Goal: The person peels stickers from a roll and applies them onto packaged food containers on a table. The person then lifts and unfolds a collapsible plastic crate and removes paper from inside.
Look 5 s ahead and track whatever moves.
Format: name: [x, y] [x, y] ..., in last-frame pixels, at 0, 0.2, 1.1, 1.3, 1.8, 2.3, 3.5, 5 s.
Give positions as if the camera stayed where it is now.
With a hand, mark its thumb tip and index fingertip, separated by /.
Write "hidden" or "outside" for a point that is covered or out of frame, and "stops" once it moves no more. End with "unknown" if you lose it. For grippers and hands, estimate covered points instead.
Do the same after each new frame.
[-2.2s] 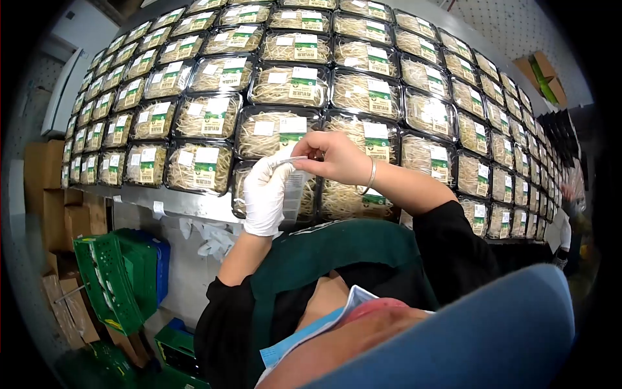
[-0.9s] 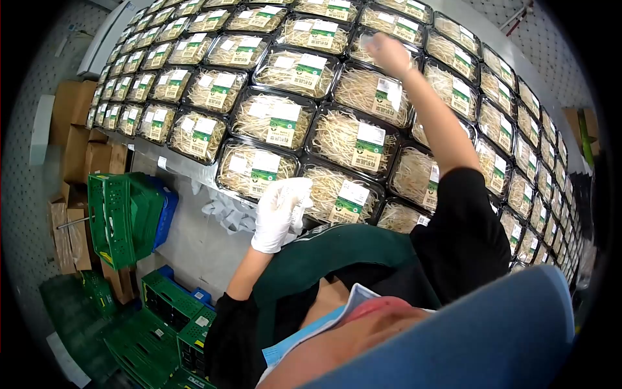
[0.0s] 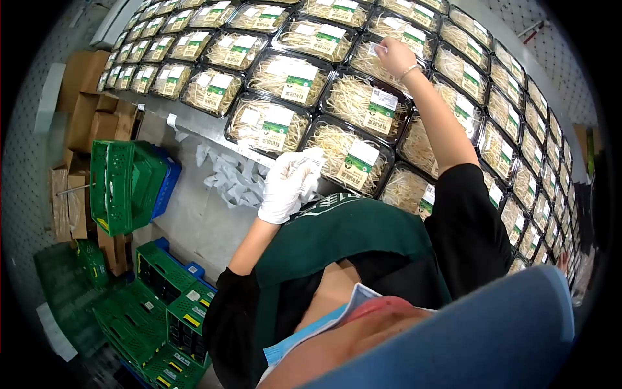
strip of white stickers: [311, 167] [301, 185] [284, 207] [281, 213] [301, 225] [361, 256] [435, 258] [406, 203]
small white sticker: hidden hidden [288, 198] [320, 144] [336, 141] [336, 141] [336, 141] hidden
left hand: [307, 166]/[309, 152] [298, 178]/[305, 161] [278, 201]/[280, 199] [277, 208]/[280, 212] [297, 214]/[297, 209] [370, 245]/[377, 238] [441, 251]/[446, 244] [407, 200]/[406, 191]
right hand: [372, 50]/[380, 49] [385, 58]/[393, 50] [291, 216]/[288, 199] [324, 149]/[331, 148] [312, 233]/[315, 226] [423, 209]/[436, 199] [455, 259]/[460, 250] [438, 161]/[437, 157]

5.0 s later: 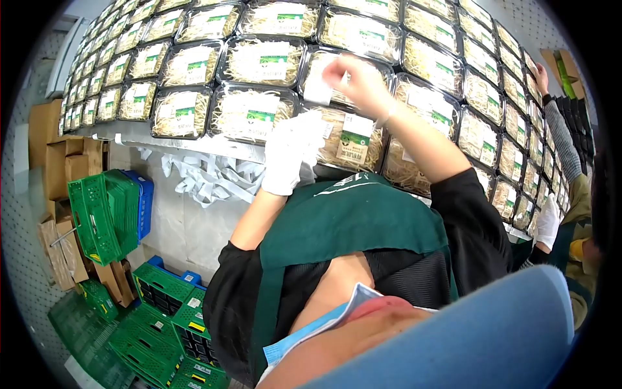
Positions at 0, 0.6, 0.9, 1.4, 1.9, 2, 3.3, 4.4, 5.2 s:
strip of white stickers: [311, 136] [324, 119] [354, 126] [349, 121] [335, 122] [333, 118] [291, 100] [320, 93] [328, 61]
small white sticker: hidden [316, 114] [416, 45] [264, 13] stops
left hand: [309, 131]/[308, 123] [317, 116]/[320, 118] [352, 122]/[357, 112] [342, 111]/[345, 109] [335, 98]/[335, 86] [331, 98]/[333, 89] [287, 92]/[290, 82] [322, 84]/[318, 76] [331, 59]/[334, 49]
right hand: [326, 78]/[327, 75] [344, 131]/[337, 115] [423, 49]/[429, 52] [370, 122]/[363, 107] [436, 24]/[446, 18] [409, 29]/[412, 23] outside outside outside

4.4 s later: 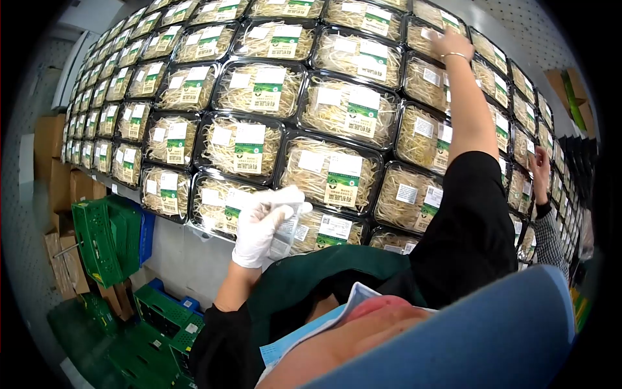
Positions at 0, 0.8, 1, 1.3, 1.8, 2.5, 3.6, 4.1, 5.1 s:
strip of white stickers: [288, 216] [304, 161] [307, 149] [298, 171] [317, 187] [342, 142] [330, 334] [417, 312] [423, 364]
small white sticker: [428, 34] [352, 7] [352, 7] [352, 7] [352, 7] [352, 7] hidden hidden hidden
left hand: [289, 209]/[289, 188] [308, 155]/[312, 144] [308, 155]/[313, 143] [298, 158]/[301, 152] [320, 158]/[315, 156] [352, 151]/[358, 142] [333, 335]/[344, 319] [416, 313]/[420, 303] [419, 365]/[424, 361]
right hand: [438, 34]/[448, 32] outside outside outside [322, 150]/[319, 140] [424, 15]/[434, 13] [363, 359]/[370, 352] unknown

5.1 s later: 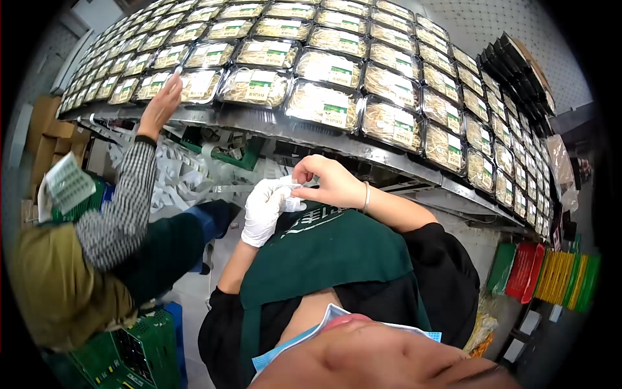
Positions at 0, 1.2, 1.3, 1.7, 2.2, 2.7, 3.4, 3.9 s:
strip of white stickers: [291, 193] [326, 132] [330, 124] [346, 116] [332, 102] [329, 81] [324, 72] [319, 58]
left hand: [282, 191]/[287, 181] [320, 128]/[319, 122] [331, 123]/[329, 112] [345, 108]/[344, 107] [327, 94]/[327, 88] [326, 80]/[324, 73] [320, 68]/[317, 64] [314, 51]/[312, 47]
right hand: [297, 194]/[299, 180] [316, 59]/[320, 54] [332, 53]/[337, 44] [350, 79]/[349, 78] [335, 37]/[339, 38] [326, 11]/[331, 12] outside/[328, 2] [322, 13]/[319, 17]

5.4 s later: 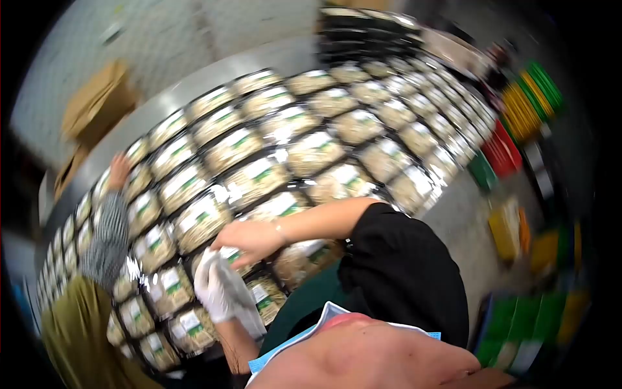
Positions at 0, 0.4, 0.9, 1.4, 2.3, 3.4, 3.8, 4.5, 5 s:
strip of white stickers: [236, 290] [304, 332] [323, 333] [327, 342] [314, 305] [294, 273] [289, 286] [283, 272] [267, 255]
small white sticker: hidden hidden [301, 201] [291, 268] stops
small white sticker: hidden hidden hidden hidden hidden [253, 241] [217, 148] stops
left hand: [214, 264]/[214, 254] [295, 326]/[295, 319] [315, 338]/[309, 331] [318, 343]/[307, 332] [305, 302]/[302, 294] [289, 276]/[288, 272] [285, 286]/[279, 280] [279, 269]/[273, 263] [254, 256]/[261, 255]
right hand: [236, 267]/[218, 251] [316, 334]/[314, 325] [312, 206]/[309, 202] [292, 265]/[293, 256] [271, 216]/[270, 203] [262, 238]/[256, 232] [220, 143]/[224, 132] [196, 115]/[199, 111] [266, 233]/[242, 231]

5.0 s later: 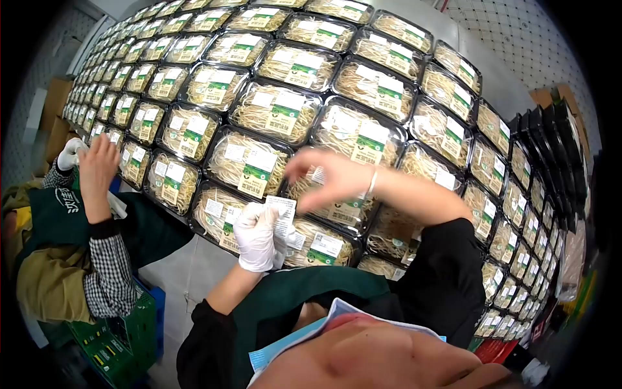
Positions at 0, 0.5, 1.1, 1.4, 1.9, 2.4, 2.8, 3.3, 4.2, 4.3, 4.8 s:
strip of white stickers: [281, 220] [318, 203] [321, 179] [322, 182] [289, 295] [285, 345] [344, 348] [368, 347] [378, 315] [375, 314] [386, 298]
small white sticker: hidden hidden hidden hidden [303, 265] [388, 263] [398, 275] [378, 271] stops
left hand: [270, 207]/[277, 213] [329, 202]/[334, 196] [328, 188]/[324, 187] [330, 197]/[330, 193] [294, 291]/[299, 279] [282, 345]/[283, 340] [346, 348]/[351, 335] [370, 342]/[371, 334] [378, 310]/[379, 303] [377, 311]/[379, 301] [383, 300]/[383, 293]
right hand: [303, 205]/[288, 175] [408, 21]/[418, 22] [393, 26]/[397, 22] [360, 45]/[365, 42] [300, 296]/[302, 284] [382, 293]/[391, 284] [393, 308]/[401, 295] [418, 251]/[421, 242] [425, 160]/[430, 153] [439, 164]/[446, 153] [434, 174]/[434, 165]

